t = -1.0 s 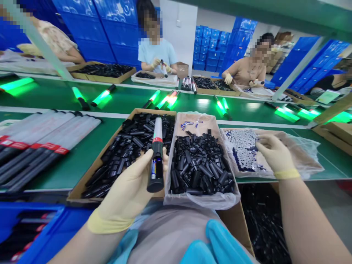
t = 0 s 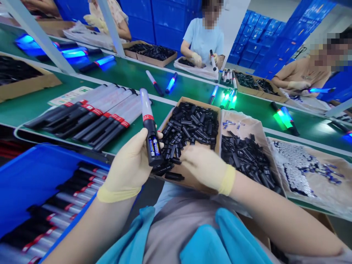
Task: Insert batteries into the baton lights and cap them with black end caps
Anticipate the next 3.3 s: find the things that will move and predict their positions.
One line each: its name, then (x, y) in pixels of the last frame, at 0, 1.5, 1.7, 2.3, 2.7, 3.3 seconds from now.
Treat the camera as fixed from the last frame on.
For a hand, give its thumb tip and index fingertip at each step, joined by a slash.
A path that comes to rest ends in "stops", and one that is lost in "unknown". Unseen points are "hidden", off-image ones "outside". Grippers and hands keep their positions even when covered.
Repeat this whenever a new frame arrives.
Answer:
baton light with black handle and red band: (148, 119) (184, 136) (187, 135) (217, 150) (219, 149) (203, 128)
black battery cover cap: (174, 177) (174, 177) (201, 174) (204, 188) (207, 192) (203, 165)
small blue battery: (156, 147) (182, 167) (185, 167) hidden hidden hidden
left hand: (147, 131)/(159, 130) (183, 148)/(190, 151) (185, 147)/(191, 150) (211, 167)/(211, 163) unknown
right hand: (182, 162)/(179, 162) (211, 169)/(210, 165) (205, 174)/(203, 170) (205, 176)/(206, 178) (209, 182)/(201, 181) (206, 188)/(198, 180)

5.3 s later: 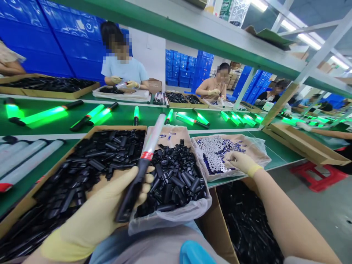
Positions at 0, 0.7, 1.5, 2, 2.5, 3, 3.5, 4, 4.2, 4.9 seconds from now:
baton light with black handle and red band: (146, 156) (150, 160) (155, 164) (163, 163) (164, 167) (157, 163) (145, 158) (140, 163) (139, 164) (40, 181)
small blue battery: hidden (160, 199) (152, 203) (167, 200) (167, 201) (168, 201) (148, 192) (148, 198) (151, 200) (86, 220)
small blue battery: hidden hidden hidden hidden (176, 192) (170, 197) (152, 186) (152, 192) (155, 193) hidden
small blue battery: hidden hidden hidden hidden hidden hidden hidden hidden (217, 155) (89, 214)
right hand: (227, 160)/(231, 162) (162, 204)/(161, 204) (235, 169)/(230, 169) (230, 168)/(229, 168) (176, 197)/(178, 201) (167, 248)/(168, 189) (211, 165)/(203, 160) unknown

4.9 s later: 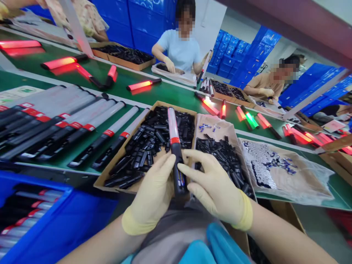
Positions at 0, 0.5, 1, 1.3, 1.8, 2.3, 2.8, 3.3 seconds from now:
baton light with black handle and red band: (175, 141) (116, 132) (166, 142) (175, 145) (172, 141) (172, 140) (175, 146) (165, 139)
black battery cover cap: hidden hidden (163, 177) (171, 187) (192, 167) (173, 188) (167, 190) (161, 182)
small blue battery: (179, 180) (122, 165) (138, 172) (149, 176) (166, 184) hidden hidden hidden
small blue battery: (183, 177) (129, 163) (144, 171) (153, 175) (171, 184) hidden hidden hidden
left hand: (175, 152)/(180, 152) (121, 145)/(130, 142) (162, 157)/(172, 155) (174, 171)/(182, 160) (176, 171)/(181, 157) (170, 166)/(181, 159) (175, 180)/(179, 157) (169, 158)/(177, 156)
right hand: (189, 178)/(179, 162) (162, 153)/(161, 155) (172, 164)/(168, 160) (181, 175)/(171, 173) (202, 171)/(198, 171) (186, 180)/(179, 180) (176, 178)/(165, 174) (169, 191)/(163, 182)

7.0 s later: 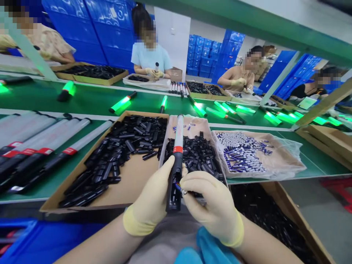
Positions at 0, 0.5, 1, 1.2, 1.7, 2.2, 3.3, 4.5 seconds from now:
baton light with black handle and red band: (178, 150) (169, 154) (166, 150) (176, 153) (189, 157) (190, 162) (177, 156) hidden
small blue battery: (180, 188) (167, 194) (164, 189) (170, 187) (178, 195) (178, 198) (163, 192) hidden
small blue battery: hidden hidden hidden hidden hidden (185, 194) (169, 185) hidden
left hand: (176, 155)/(183, 167) (170, 159)/(178, 168) (167, 160)/(173, 164) (176, 163)/(181, 163) (188, 165)/(186, 174) (188, 173)/(188, 169) (173, 167)/(174, 166) unknown
right hand: (187, 193)/(181, 191) (173, 209)/(167, 199) (233, 158)/(228, 158) (237, 163)/(233, 164) (236, 161)/(235, 163) (189, 196)/(183, 196) (209, 171)/(198, 163) (161, 204)/(156, 206)

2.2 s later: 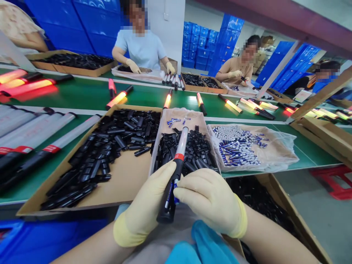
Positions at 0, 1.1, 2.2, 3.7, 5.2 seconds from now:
baton light with black handle and red band: (179, 158) (167, 152) hidden (1, 159) (89, 145)
black battery cover cap: (142, 151) (142, 151) (142, 151) (124, 152) (85, 188)
small blue battery: (168, 197) (152, 190) hidden outside hidden
small blue battery: (175, 192) (159, 183) hidden hidden hidden
small blue battery: hidden hidden (142, 195) (14, 204) hidden
left hand: (179, 169)/(179, 166) (164, 163)/(165, 163) unknown
right hand: (179, 195)/(173, 194) (201, 166)/(190, 159) (148, 204)/(144, 206) (131, 161)/(133, 164) (74, 227)/(72, 213)

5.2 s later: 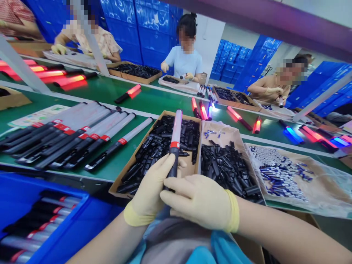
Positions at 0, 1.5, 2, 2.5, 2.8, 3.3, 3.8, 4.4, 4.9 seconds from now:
baton light with black handle and red band: (122, 142) (193, 140) (229, 158) (239, 163) (224, 159) (216, 154) (228, 160) (229, 160) (223, 156)
small blue battery: hidden hidden hidden (248, 201) (239, 202) (219, 191) (243, 202) (243, 200) (232, 193)
small blue battery: hidden hidden hidden hidden hidden hidden (276, 184) (257, 200) (235, 189)
left hand: (174, 153)/(184, 162) (196, 154)/(191, 163) (235, 171)/(233, 185) (256, 182)/(252, 187) (230, 172)/(234, 180) (222, 169)/(228, 170) (240, 178)/(243, 179) (242, 178)/(244, 178) (232, 174)/(237, 174)
right hand: (168, 210)/(163, 199) (304, 190)/(297, 188) (284, 174)/(286, 176) (252, 208)/(252, 209) (244, 215)/(241, 211) (270, 177)/(260, 173) (280, 178)/(275, 175) (274, 222)/(252, 199) (277, 185)/(264, 169)

